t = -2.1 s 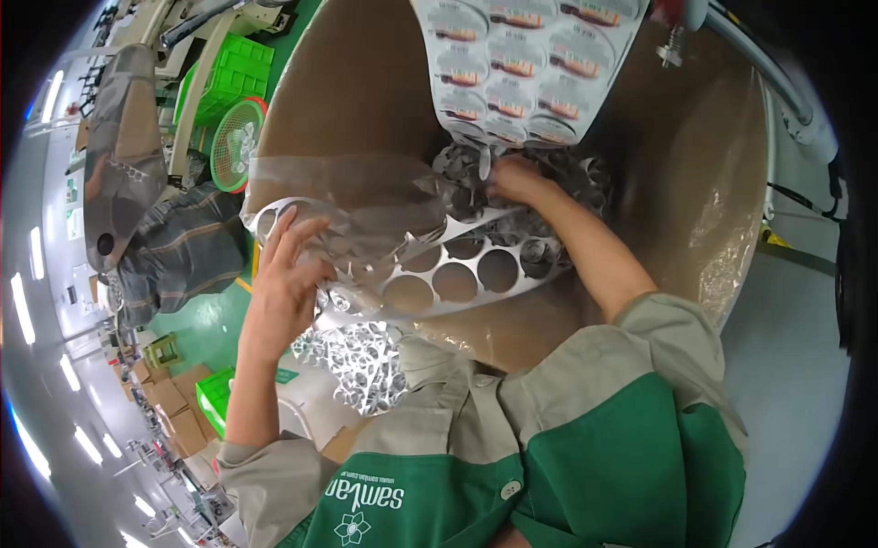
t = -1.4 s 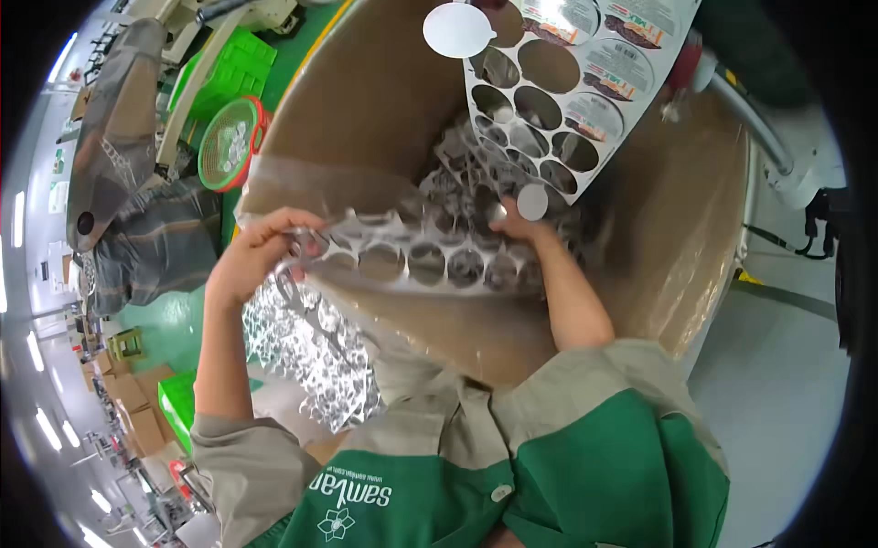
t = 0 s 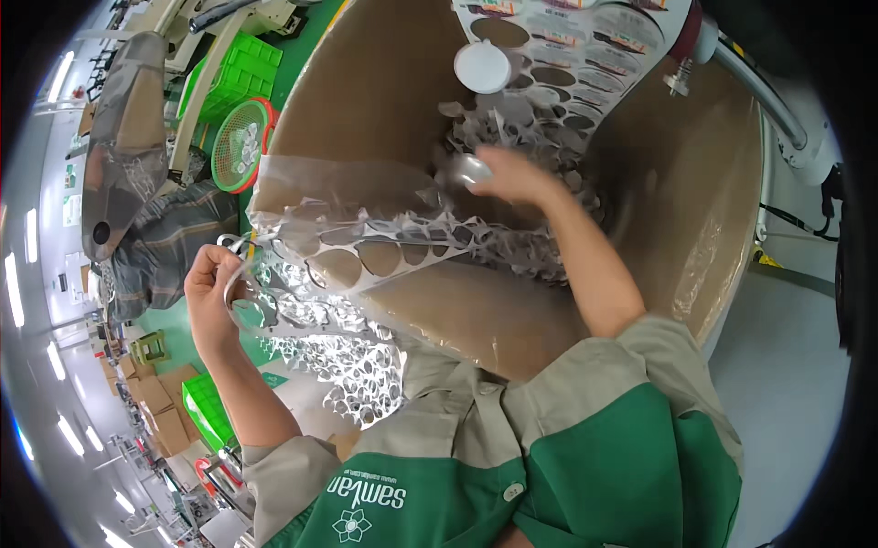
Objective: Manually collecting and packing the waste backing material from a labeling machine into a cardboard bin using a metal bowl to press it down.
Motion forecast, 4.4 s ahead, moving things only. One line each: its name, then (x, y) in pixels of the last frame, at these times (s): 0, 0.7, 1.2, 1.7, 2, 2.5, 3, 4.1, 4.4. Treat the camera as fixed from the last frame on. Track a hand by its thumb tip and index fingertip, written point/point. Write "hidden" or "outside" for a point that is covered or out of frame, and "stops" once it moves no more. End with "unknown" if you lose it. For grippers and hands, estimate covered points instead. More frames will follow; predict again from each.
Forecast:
metal bowl: (477, 189) (503, 223) (565, 240) (515, 212) (354, 114) (503, 189) (480, 225) (452, 204) (523, 193)
perforated silver waste backing strip: (336, 260) (292, 287) (389, 275) (472, 323) (298, 317) (319, 271) (254, 240) (367, 145) (349, 172)
left hand: (231, 252)/(229, 267) (133, 405)/(140, 396) (236, 345)/(232, 346) (502, 364)/(517, 301) (155, 336)/(175, 298) (160, 307)/(158, 283) (123, 403)/(75, 358) (307, 183)/(307, 184) (239, 188)/(247, 176)
right hand: (473, 189)/(482, 171) (488, 210)/(491, 182) (575, 200)/(584, 194) (496, 205)/(501, 186) (526, 70)/(487, 69) (514, 139)/(514, 150) (455, 192)/(463, 177) (531, 154)/(458, 85) (526, 187)/(531, 170)

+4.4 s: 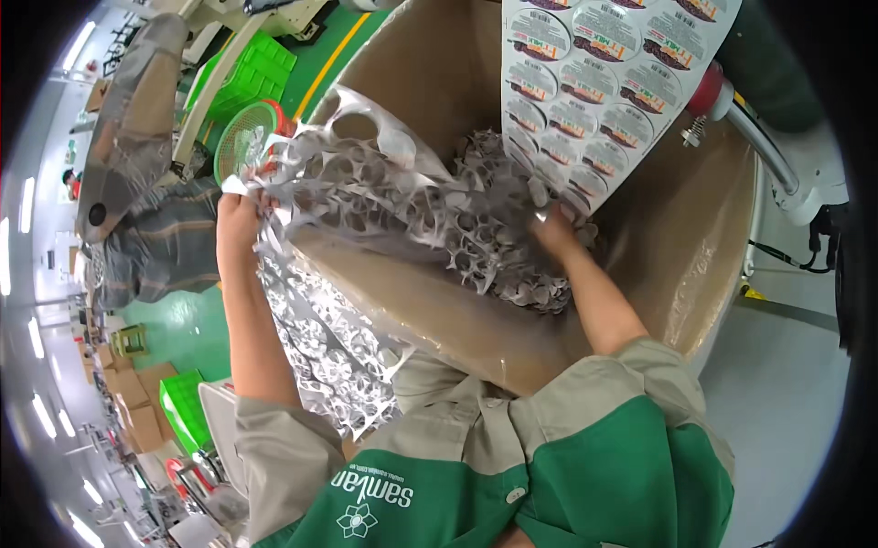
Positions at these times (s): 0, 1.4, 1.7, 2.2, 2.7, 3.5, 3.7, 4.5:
metal bowl: (528, 222) (517, 241) (460, 206) (525, 262) (527, 256) (521, 261) (478, 215) (426, 159)
perforated silver waste backing strip: (364, 185) (365, 220) (326, 208) (358, 204) (292, 247) (295, 298) (358, 273) (358, 262)
left hand: (256, 186)/(265, 175) (242, 244)/(249, 224) (261, 237)/(269, 211) (263, 231)/(269, 210) (163, 329)/(153, 308) (188, 384)/(180, 382) (260, 386)/(242, 371) (300, 247)/(313, 227)
right hand: (532, 216)/(538, 200) (515, 240)/(522, 229) (534, 192)/(517, 173) (515, 247)/(519, 230) (520, 251)/(528, 236) (532, 254)/(538, 237) (523, 201)/(515, 191) (531, 139)/(503, 144)

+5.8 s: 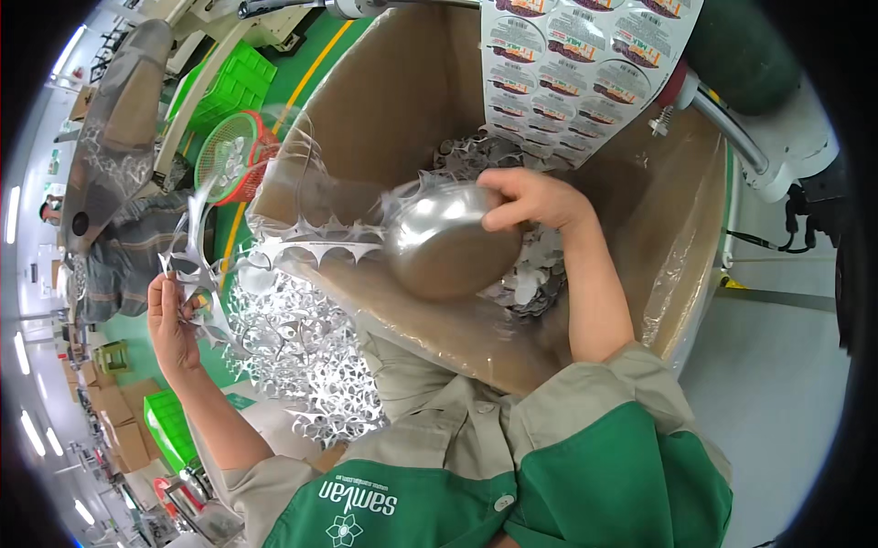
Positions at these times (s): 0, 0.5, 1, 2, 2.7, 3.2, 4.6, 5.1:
metal bowl: (453, 240) (531, 257) (502, 247) (521, 257) (545, 304) (473, 200) (478, 234) (535, 286)
perforated silver waste backing strip: (274, 240) (332, 236) (282, 297) (377, 188) (396, 218) (368, 232) (385, 272) (417, 247)
left hand: (165, 280)/(168, 271) (152, 277)/(166, 271) (97, 414)/(93, 411) (265, 157)/(274, 148) (343, 161)/(343, 162) (309, 236)/(307, 217) (359, 295)/(338, 219) (381, 223)/(376, 208)
right hand: (497, 217)/(490, 201) (519, 244)/(523, 226) (507, 235)/(515, 225) (513, 247)/(519, 243) (551, 267)/(557, 260) (523, 180)/(499, 179) (494, 221)/(495, 207) (522, 254)/(533, 247)

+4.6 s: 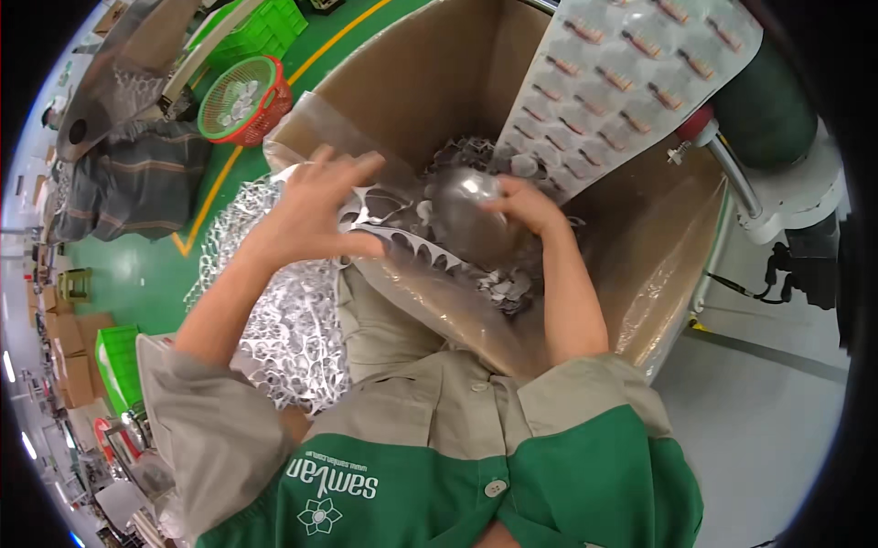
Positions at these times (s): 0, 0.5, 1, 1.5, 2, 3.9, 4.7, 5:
metal bowl: (476, 216) (516, 279) (466, 213) (442, 177) (493, 197) (549, 278) (552, 225) (516, 199)
perforated silver waste backing strip: (384, 230) (418, 213) (363, 164) (324, 136) (333, 161) (204, 308) (397, 237) (430, 216)
left hand: (363, 242)/(359, 163) (393, 181)/(388, 168) (322, 89)/(340, 80) (236, 82)/(257, 66) (274, 75)/(292, 73) (87, 397)/(80, 400) (418, 247)/(402, 189) (390, 259)/(414, 236)
right hand: (495, 207)/(497, 195) (510, 247)/(521, 243) (517, 202)/(516, 194) (513, 168)/(495, 155) (521, 189)/(522, 178) (521, 264)/(526, 246) (572, 214)/(565, 209) (516, 191)/(523, 177)

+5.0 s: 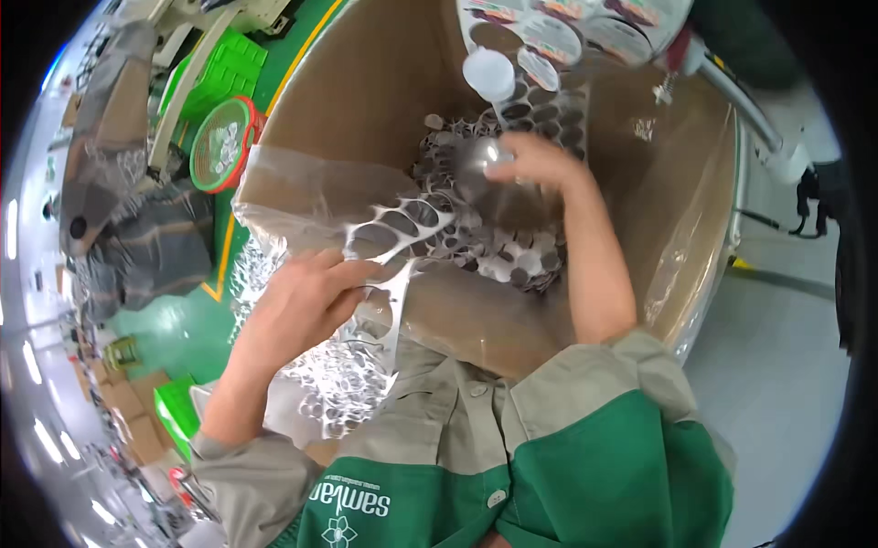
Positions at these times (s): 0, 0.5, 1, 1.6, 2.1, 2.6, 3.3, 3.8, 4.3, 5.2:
metal bowl: (502, 184) (494, 219) (478, 213) (511, 141) (462, 179) (488, 210) (464, 213) (396, 143) (446, 200) (489, 172)
perforated silver waste backing strip: (391, 247) (284, 285) (256, 297) (276, 269) (379, 227) (288, 277) (282, 217) (262, 295) (357, 246) (430, 255)
left hand: (362, 303)/(379, 273) (104, 374)/(105, 360) (84, 366)/(77, 345) (122, 387)/(122, 369) (372, 272)/(362, 215) (196, 336)/(194, 278) (139, 297)/(136, 264) (146, 419)/(134, 363) (184, 370)/(176, 367) (383, 336)/(418, 304)
right hand: (499, 176)/(504, 157) (503, 208)/(510, 195) (484, 194)/(486, 184) (554, 170)/(549, 160) (465, 192)/(475, 175) (501, 201)/(502, 196) (486, 191)/(482, 188) (486, 95)/(450, 102) (465, 205)/(470, 190) (495, 159)/(498, 139)

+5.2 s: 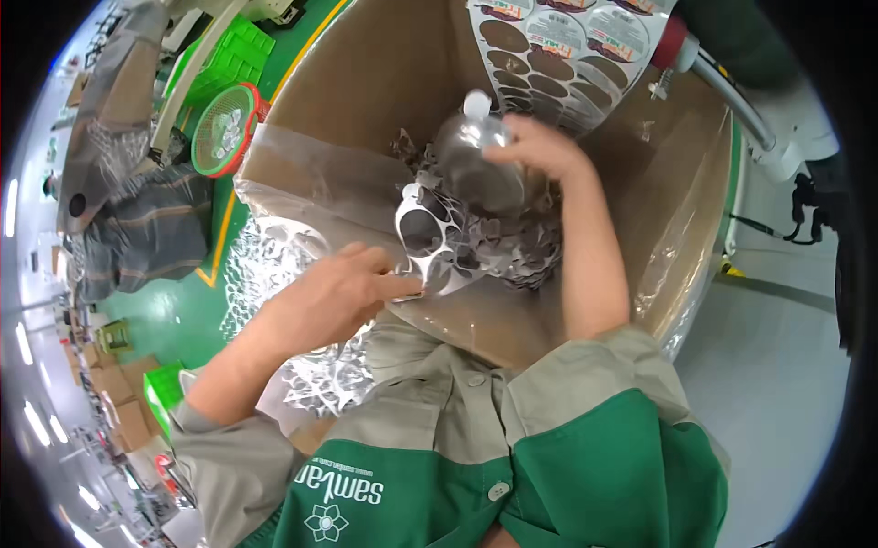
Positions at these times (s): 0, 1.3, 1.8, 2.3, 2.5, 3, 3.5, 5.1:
metal bowl: (487, 164) (500, 202) (522, 250) (469, 188) (470, 208) (433, 91) (468, 211) (477, 207)
perforated silver waste backing strip: (425, 244) (357, 182) (363, 194) (269, 270) (284, 253) (367, 247) (359, 241) (268, 202)
left hand: (377, 316)/(413, 285) (262, 167)/(262, 148) (265, 170)/(272, 158) (53, 441)/(51, 388) (80, 399)/(83, 387) (358, 282)/(355, 243) (249, 247)/(261, 231) (109, 284)/(106, 246)
right hand: (494, 151)/(497, 133) (496, 190)/(499, 170) (518, 217)/(531, 202) (481, 184)/(479, 167) (461, 202)/(474, 188) (454, 88)/(463, 80) (471, 213)/(477, 201) (487, 182)/(487, 174)

